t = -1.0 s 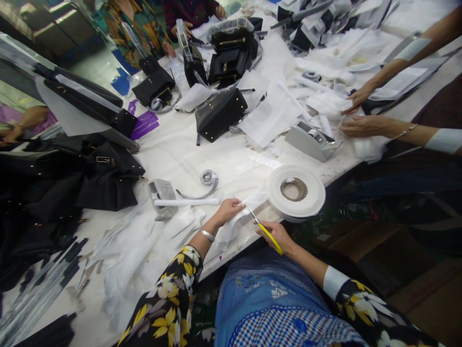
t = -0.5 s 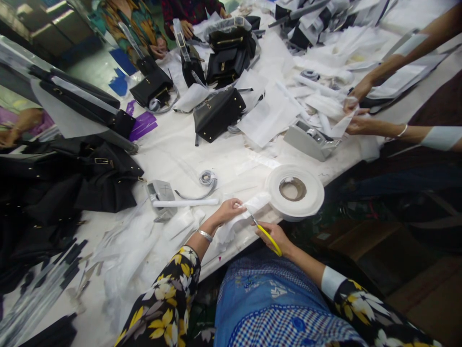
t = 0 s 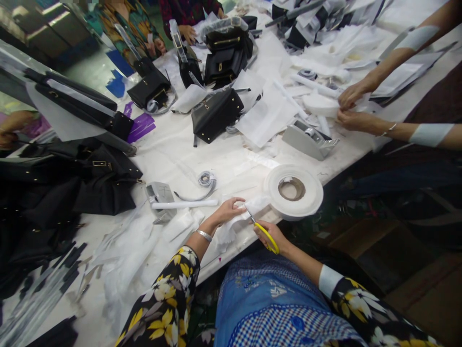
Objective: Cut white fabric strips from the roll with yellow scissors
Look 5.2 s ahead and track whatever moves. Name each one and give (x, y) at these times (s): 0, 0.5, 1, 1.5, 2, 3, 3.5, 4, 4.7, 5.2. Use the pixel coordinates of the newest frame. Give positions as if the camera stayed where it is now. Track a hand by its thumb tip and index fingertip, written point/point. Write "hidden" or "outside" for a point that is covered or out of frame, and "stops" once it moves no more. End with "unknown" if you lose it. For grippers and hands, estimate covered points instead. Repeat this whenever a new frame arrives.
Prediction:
yellow scissors: (263, 232) (261, 231) (258, 226) (259, 244) (255, 260) (249, 226) (244, 232) stops
short bundle of white fabric strips: (242, 213) (238, 213) (229, 219) (195, 228) (179, 225) stops
long bundle of white fabric strips: hidden hidden hidden (222, 227) (222, 227) (222, 227) (224, 220) (224, 220) (224, 217) (226, 214)
left hand: (248, 209)/(245, 203) (246, 210)/(241, 198) (239, 204)/(234, 194) (181, 219)/(185, 216) (200, 240)/(201, 240) (217, 248)/(216, 243) (221, 219)/(217, 216) (226, 210)/(219, 205) (226, 211)/(220, 208) (226, 211)/(223, 211)
right hand: (253, 227)/(249, 224) (251, 226)/(249, 225) (250, 223)/(249, 224) (247, 247)/(247, 231) (244, 267)/(245, 248) (249, 233)/(249, 219) (237, 234)/(240, 221) (242, 233)/(243, 220) (240, 232)/(241, 222) (239, 230)/(240, 219)

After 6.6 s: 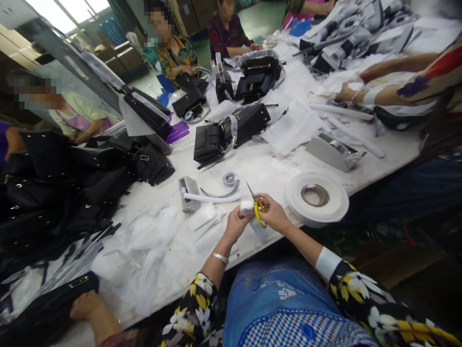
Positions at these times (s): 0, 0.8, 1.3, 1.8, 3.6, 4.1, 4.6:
yellow scissors: (256, 206) (250, 239) (268, 236) (281, 253) (274, 253) (271, 251) (267, 249)
long bundle of white fabric strips: (247, 208) (237, 243) (249, 208) (248, 215) (228, 246) (226, 245) (224, 235)
left hand: (255, 214)/(252, 208) (239, 222)/(251, 235) (251, 211)/(251, 217) (244, 227)/(246, 225) (217, 246)/(219, 241) (214, 251)/(216, 242) (211, 249)/(214, 243)
right hand: (255, 211)/(254, 197) (251, 243)/(241, 241) (268, 242)/(261, 231) (273, 256)/(268, 246) (271, 260)/(272, 248) unknown

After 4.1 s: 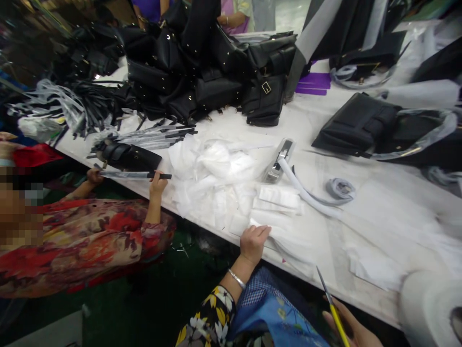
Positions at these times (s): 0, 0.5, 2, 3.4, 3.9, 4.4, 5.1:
yellow scissors: (334, 304) (334, 300) (351, 267) stops
long bundle of white fabric strips: (285, 243) (286, 231) (281, 228) (280, 224) (280, 224) (278, 224) (272, 220)
left hand: (267, 234)/(271, 227) (263, 228)/(268, 226) (263, 227)/(268, 225) (267, 225)/(267, 220) (266, 223)/(266, 219) (262, 225)/(263, 217) (255, 220)/(253, 211)

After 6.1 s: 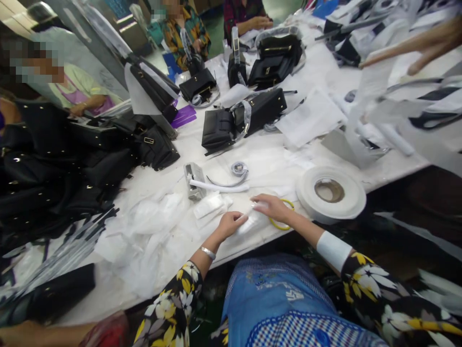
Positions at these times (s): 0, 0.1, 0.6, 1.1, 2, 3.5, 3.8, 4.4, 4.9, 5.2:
yellow scissors: (279, 216) (279, 216) (274, 211) (276, 215) (296, 244) (304, 234) (303, 234) (304, 239) (302, 241) (298, 237)
long bundle of white fabric strips: (250, 219) (253, 214) (253, 204) (253, 203) hidden (291, 208) (289, 207) (289, 209) stops
left hand: (247, 217)/(245, 224) (248, 214)/(246, 222) (250, 206)/(246, 214) (251, 204)/(247, 212) unknown
right hand: (257, 207)/(254, 204) (272, 202)/(269, 199) (282, 216)/(273, 209) (281, 221)/(274, 208) (285, 238)/(279, 232) (293, 227)/(284, 219) (292, 229)/(283, 222) (293, 235)/(284, 226) (292, 234)/(283, 227) (287, 230)/(279, 226)

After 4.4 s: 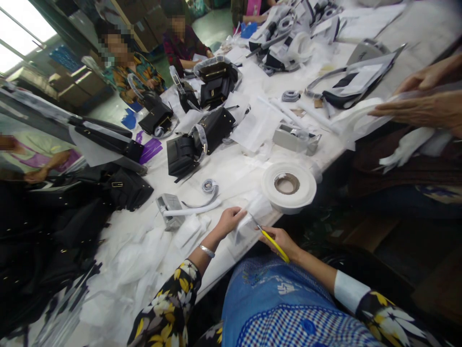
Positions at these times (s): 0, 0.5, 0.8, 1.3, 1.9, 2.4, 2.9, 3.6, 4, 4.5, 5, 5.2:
yellow scissors: (269, 238) (270, 240) (267, 236) (265, 229) (267, 227) (266, 224) (265, 221) (267, 220) (268, 223) (268, 224) (266, 223) (263, 221)
long bundle of white fabric strips: (251, 214) (251, 216) (250, 213) (249, 209) stops
right hand: (258, 238)/(255, 230) (258, 237)/(255, 231) (255, 234)/(253, 230) (253, 226)/(251, 225) (254, 223)/(252, 225) (254, 221)/(253, 224) (254, 219)/(253, 221) (256, 218)/(253, 219) (256, 221)/(256, 223) (255, 221)/(256, 225) (254, 220)/(257, 225) (252, 219)/(254, 223)

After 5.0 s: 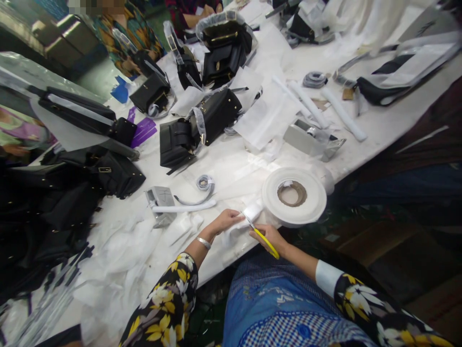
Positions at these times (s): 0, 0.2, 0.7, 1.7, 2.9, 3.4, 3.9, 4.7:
yellow scissors: (262, 237) (259, 233) (259, 235) (252, 270) hidden hidden (249, 267) (249, 263)
long bundle of white fabric strips: (245, 215) (245, 215) (238, 221) (188, 266) hidden hidden (195, 253) (180, 265)
left hand: (245, 217)/(240, 224) (246, 217)/(241, 225) (242, 218)/(236, 225) (199, 249)/(198, 252) (223, 240)/(225, 233) (223, 239)/(225, 232) (224, 240)/(225, 237) (196, 255)/(194, 255)
right hand: (248, 233)/(251, 236) (246, 231)/(249, 233) (247, 232)/(255, 239) (244, 280)/(243, 258) unknown

